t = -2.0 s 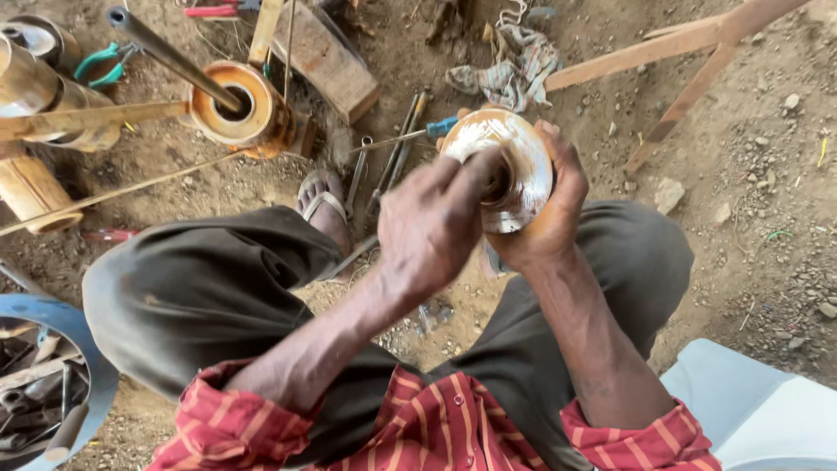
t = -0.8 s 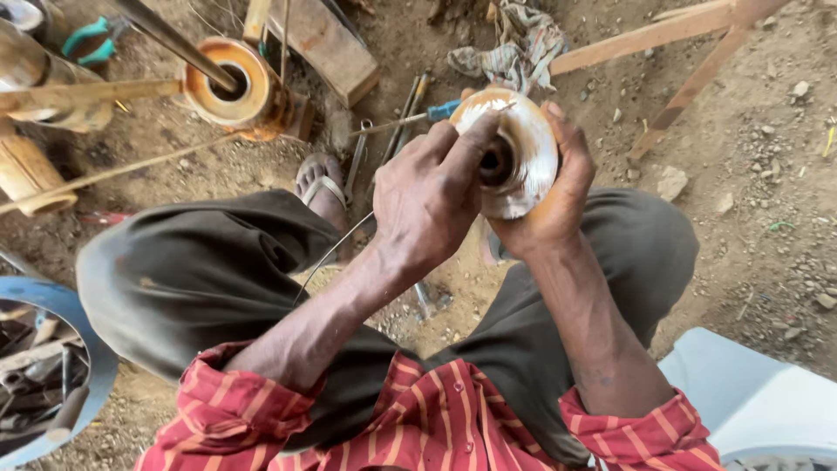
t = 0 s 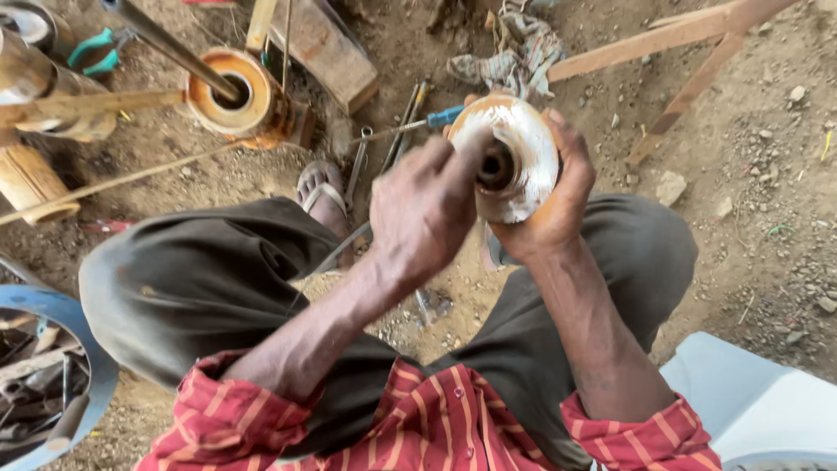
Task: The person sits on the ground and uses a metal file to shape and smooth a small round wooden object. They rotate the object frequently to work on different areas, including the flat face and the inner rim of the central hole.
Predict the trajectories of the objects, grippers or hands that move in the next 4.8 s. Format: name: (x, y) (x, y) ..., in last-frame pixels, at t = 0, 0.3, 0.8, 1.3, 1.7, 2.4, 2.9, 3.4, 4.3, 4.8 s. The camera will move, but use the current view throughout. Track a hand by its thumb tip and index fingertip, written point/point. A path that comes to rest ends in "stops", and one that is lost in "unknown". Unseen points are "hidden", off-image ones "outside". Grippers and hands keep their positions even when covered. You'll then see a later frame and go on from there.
thin curved metal wire: (362, 232) (365, 247) (365, 247) (368, 248) (361, 222) hidden hidden hidden (360, 237) (369, 236)
left hand: (468, 187)/(493, 148) (476, 183)/(505, 131) (474, 185)/(502, 136) (475, 185)/(497, 134) (481, 183)/(498, 143) (478, 185)/(506, 151) (481, 181)/(503, 148) (482, 181)/(502, 149) (476, 183)/(497, 142) (483, 193)/(516, 141)
right hand: (567, 114)/(494, 97) (564, 111)/(492, 90) (562, 114)/(490, 98) (553, 118)/(484, 100) (552, 116)/(480, 97) (546, 120)/(479, 108) (548, 119)/(482, 107) (546, 117)/(480, 106) (547, 120)/(481, 104) (559, 131)/(497, 120)

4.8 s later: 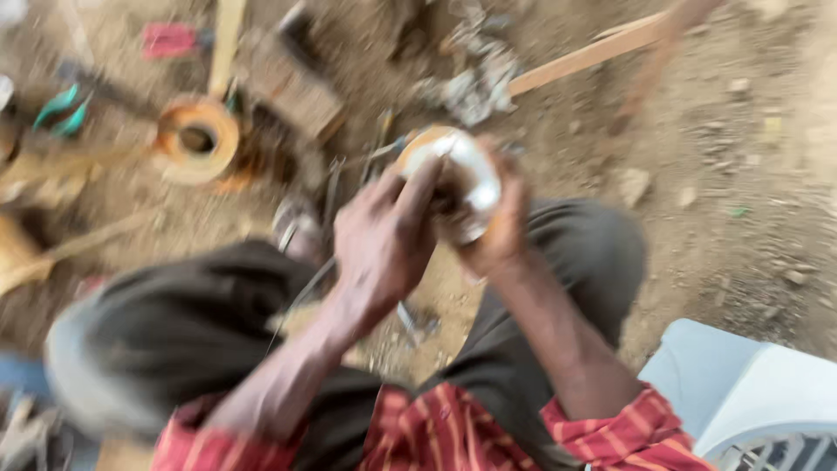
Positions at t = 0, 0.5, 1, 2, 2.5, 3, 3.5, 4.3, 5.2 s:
round rusty metal impeller: (451, 181) (409, 207) (416, 207) (438, 177) (438, 181) (437, 183) (434, 188) (428, 185) (439, 178)
left hand: (428, 211)/(445, 160) (400, 226)/(417, 198) (414, 227)/(431, 200) (421, 202)/(437, 166) (426, 208)/(443, 164) (421, 204)/(440, 160) (419, 200)/(429, 165) (423, 208)/(433, 163) (424, 205)/(436, 159)
right hand: (490, 144)/(435, 143) (447, 167)/(394, 173) (458, 174)/(399, 163) (490, 134)/(423, 124) (486, 134)/(422, 122) (483, 132)/(420, 121) (477, 136)/(414, 127) (471, 140)/(410, 131) (475, 131)/(414, 123)

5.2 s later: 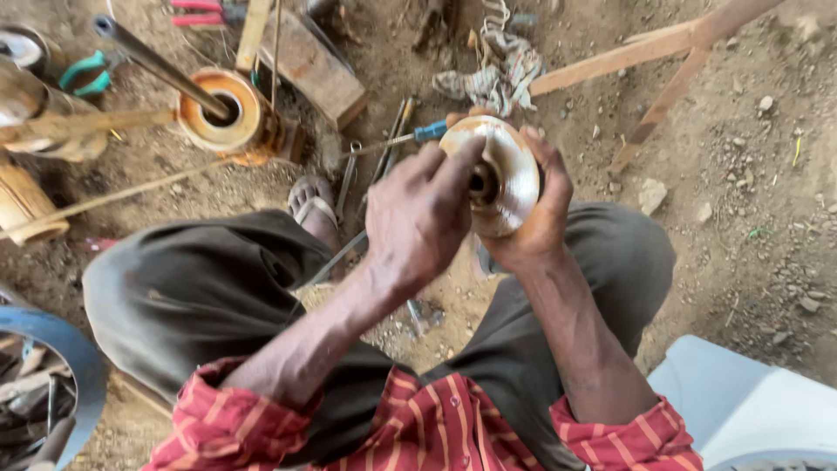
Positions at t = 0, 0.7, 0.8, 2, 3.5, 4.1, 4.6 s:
thin curved metal wire: (358, 238) (362, 246) (367, 257) (360, 246) (356, 239) (363, 260) (362, 260)

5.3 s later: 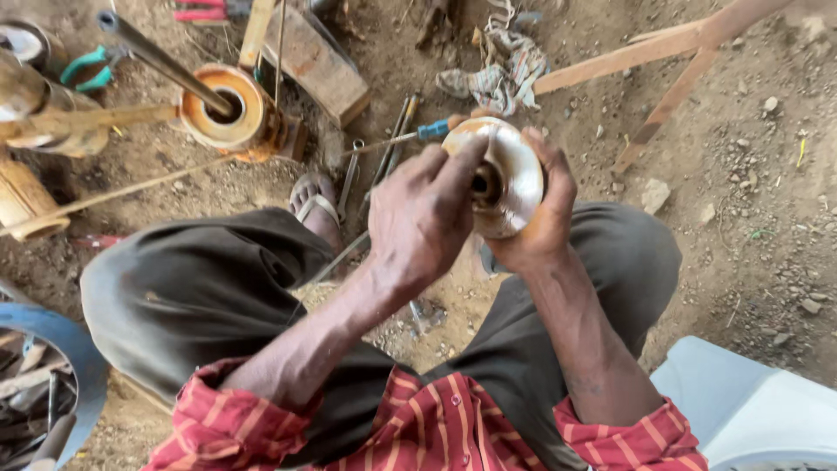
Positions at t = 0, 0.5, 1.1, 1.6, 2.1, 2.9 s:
round rusty metal impeller: (492, 177) (492, 177) (486, 178) (487, 167) (483, 179) (430, 181)
thin curved metal wire: (361, 238) (365, 237) (371, 251) (355, 236) (350, 254) (354, 274)
left hand: (472, 200)/(494, 154) (478, 197)/(492, 157) (480, 191)/(499, 149) (456, 178)/(475, 136) (448, 189)/(472, 153) (418, 174)/(394, 160)
right hand: (542, 130)/(475, 114) (538, 133)/(474, 117) (542, 133)/(470, 117) (551, 121)/(475, 106) (523, 135)/(484, 130) (454, 162)/(421, 153)

